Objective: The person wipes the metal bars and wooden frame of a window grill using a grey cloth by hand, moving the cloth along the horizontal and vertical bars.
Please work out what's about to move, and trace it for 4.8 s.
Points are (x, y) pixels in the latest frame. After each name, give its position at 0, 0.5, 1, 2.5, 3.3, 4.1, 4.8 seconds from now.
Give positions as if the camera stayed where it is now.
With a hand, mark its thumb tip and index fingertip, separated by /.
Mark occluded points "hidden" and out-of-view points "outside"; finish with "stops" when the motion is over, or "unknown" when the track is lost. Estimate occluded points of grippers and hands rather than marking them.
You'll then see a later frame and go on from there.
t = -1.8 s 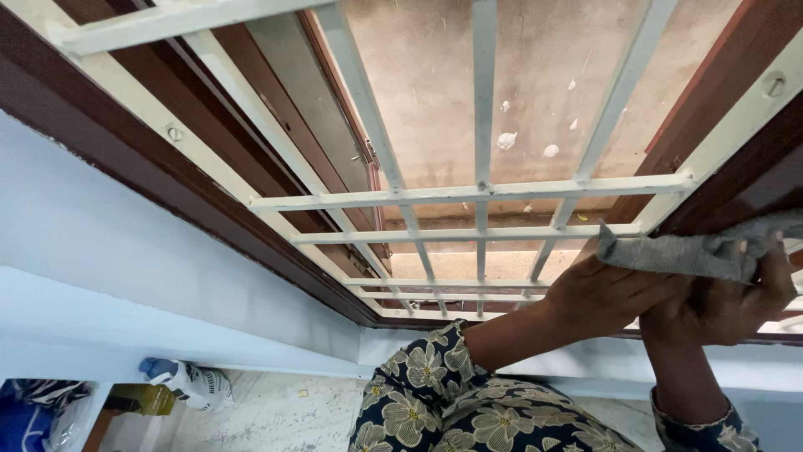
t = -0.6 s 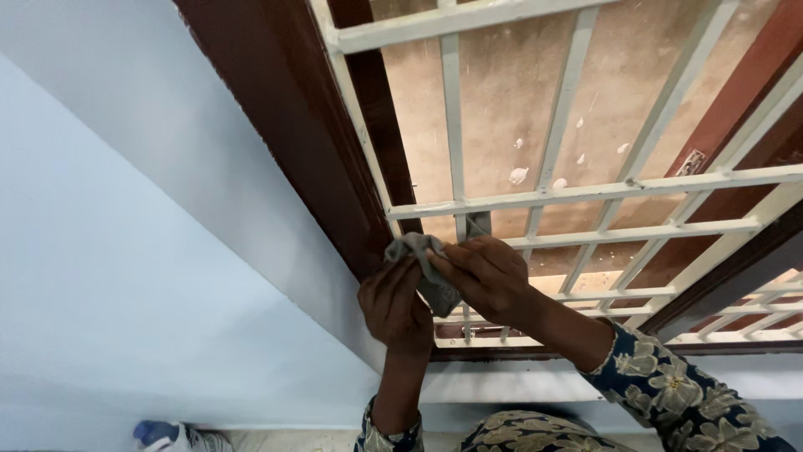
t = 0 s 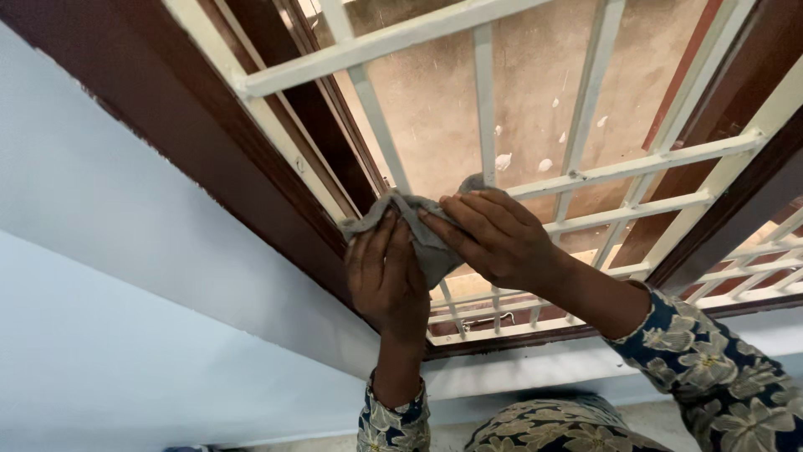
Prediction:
grey cloth: (414, 223) (473, 199) (681, 115) (493, 313) (370, 316) (493, 309) (589, 291)
left hand: (406, 234)/(403, 221) (468, 213)/(471, 201) (653, 163)/(675, 129) (482, 340)/(486, 321) (381, 338)/(366, 324) (489, 329)/(484, 316) (574, 305)/(590, 289)
right hand: (452, 238)/(427, 214) (516, 214)/(495, 192) (687, 133)/(708, 120) (513, 327)/(504, 313) (386, 328)/(368, 315) (520, 324)/(508, 309) (613, 303)/(607, 283)

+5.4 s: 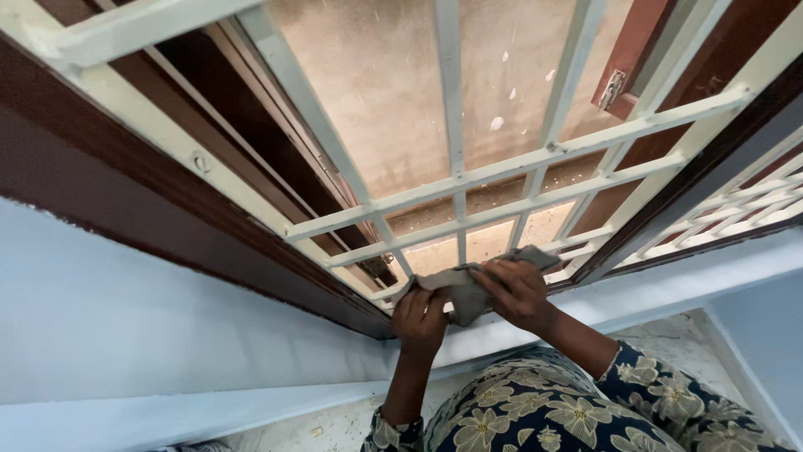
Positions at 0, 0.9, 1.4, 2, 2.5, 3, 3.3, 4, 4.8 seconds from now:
grey cloth: (462, 282) (453, 278) (538, 261) (478, 289) (392, 307) (421, 292) (445, 278) (500, 267) (533, 254)
left hand: (438, 297)/(443, 288) (449, 290)/(448, 286) (531, 287)/(538, 278) (460, 310)/(463, 301) (389, 323)/(388, 320) (423, 307)/(420, 305) (448, 293)/(446, 294) (487, 286)/(494, 282) (524, 278)/(529, 272)
right hand: (489, 289)/(475, 271) (481, 290)/(465, 276) (572, 263)/(563, 256) (503, 295)/(489, 286) (413, 316)/(394, 302) (455, 309)/(437, 295) (487, 290)/(469, 275) (534, 278)/(519, 261) (551, 264)/(552, 258)

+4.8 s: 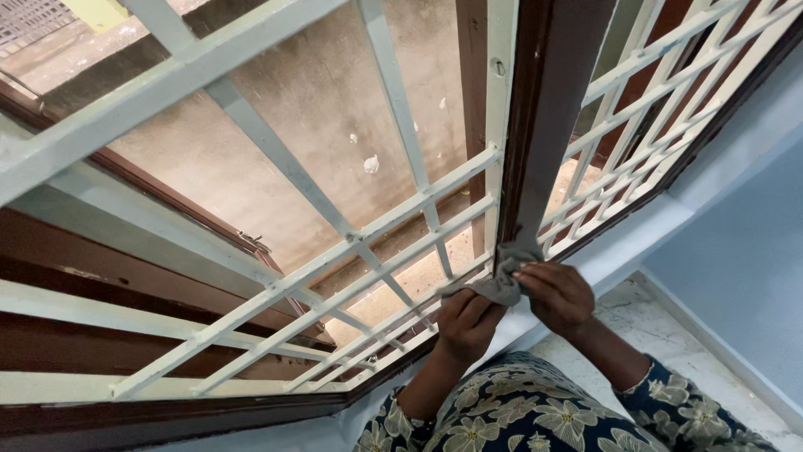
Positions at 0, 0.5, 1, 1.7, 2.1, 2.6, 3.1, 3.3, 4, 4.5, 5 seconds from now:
grey cloth: (502, 276) (486, 201) (405, 254) (264, 273) (365, 215) (470, 174) (463, 224) (454, 261) (468, 320) (481, 329) (469, 374)
left hand: (500, 301)/(503, 295) (473, 248)/(477, 227) (390, 293)/(390, 281) (297, 287)/(287, 278) (385, 237)/(381, 237) (489, 214)/(486, 199) (477, 263)/(472, 238) (472, 290)/(465, 268) (482, 355)/(475, 330) (495, 370)/(491, 344) (498, 395)/(473, 386)
right hand: (522, 280)/(520, 275) (495, 213)/(502, 199) (439, 244)/(426, 244) (305, 283)/(260, 273) (401, 227)/(378, 209) (510, 195)/(496, 175) (478, 256)/(482, 221) (478, 270)/(483, 241) (483, 343)/(481, 317) (513, 351)/(497, 328) (519, 390)/(490, 376)

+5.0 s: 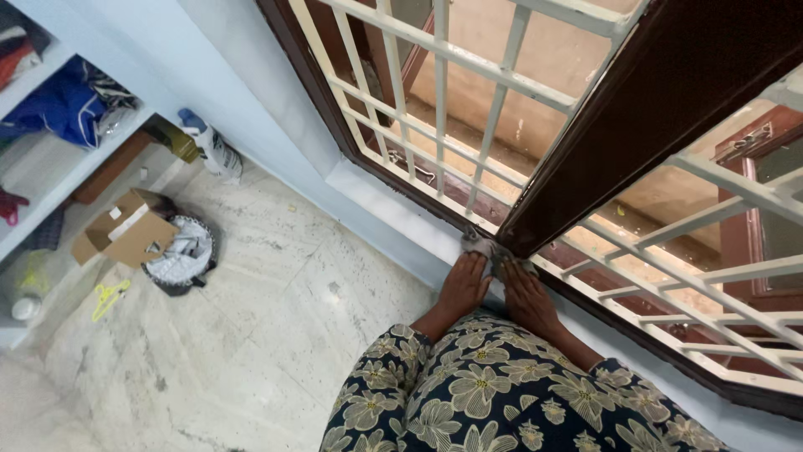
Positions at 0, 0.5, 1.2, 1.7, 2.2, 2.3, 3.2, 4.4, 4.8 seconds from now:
grey cloth: (492, 249) (443, 222) (395, 168) (382, 115) outside outside (407, 157) (509, 228) (515, 192)
left hand: (491, 278)/(484, 257) (460, 253)/(449, 231) (413, 189)/(399, 167) (416, 144)/(400, 124) outside (364, 2)/outside (402, 179)/(392, 163) (503, 254)/(504, 228) (497, 220)/(509, 197)
right hand: (506, 291)/(503, 264) (471, 263)/(461, 235) (423, 202)/(411, 180) (403, 145)/(396, 120) outside (365, 27)/outside (400, 189)/(394, 164) (510, 263)/(516, 239) (516, 239)/(517, 213)

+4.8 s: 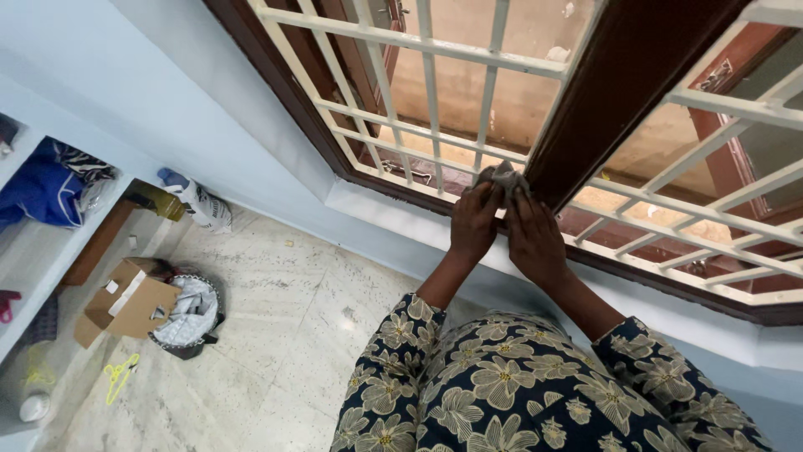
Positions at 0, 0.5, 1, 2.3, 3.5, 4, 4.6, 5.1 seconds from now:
grey cloth: (503, 180) (424, 155) (343, 129) (524, 148) (494, 28) outside outside outside
left hand: (490, 211)/(498, 185) (410, 174)/(420, 150) (347, 152)/(343, 129) (517, 157)/(521, 150) (472, 50)/(477, 38) outside outside outside
right hand: (514, 226)/(510, 200) (455, 176)/(443, 152) (367, 139)/(353, 115) (552, 191)/(545, 159) (530, 51)/(529, 3) outside outside outside

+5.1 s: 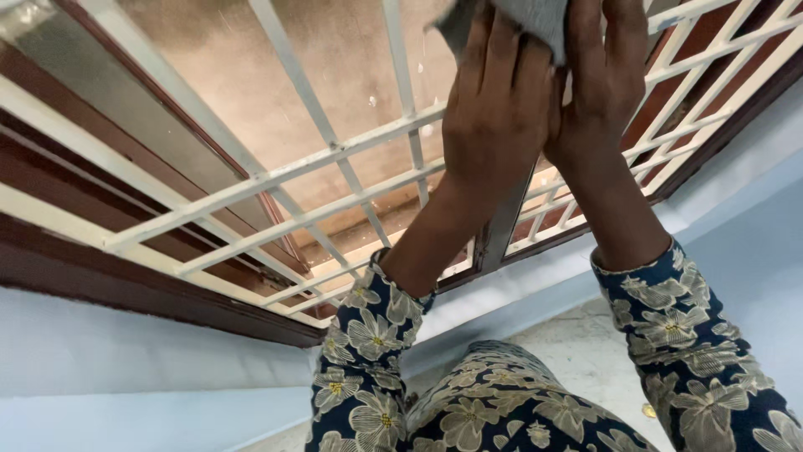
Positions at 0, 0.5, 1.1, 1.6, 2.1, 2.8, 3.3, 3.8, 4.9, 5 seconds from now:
grey cloth: (527, 19) (496, 215) (484, 294) (442, 319) (346, 338) (427, 289) (531, 269) (469, 299) (438, 304) (435, 299)
left hand: (553, 58)/(540, 31) (500, 246)/(501, 221) (485, 327)/(481, 307) (452, 349)/(441, 329) (355, 352)/(343, 341) (448, 311)/(433, 305) (526, 294)/(522, 275) (441, 327)/(440, 313) (456, 324)/(425, 311) (449, 323)/(415, 311)
right hand: (545, 49)/outside (509, 225)/(517, 203) (502, 322)/(496, 295) (473, 339)/(455, 316) (388, 344)/(371, 326) (464, 296)/(452, 283) (557, 270)/(548, 263) (506, 292)/(497, 283) (474, 305)/(477, 283) (469, 300)/(473, 276)

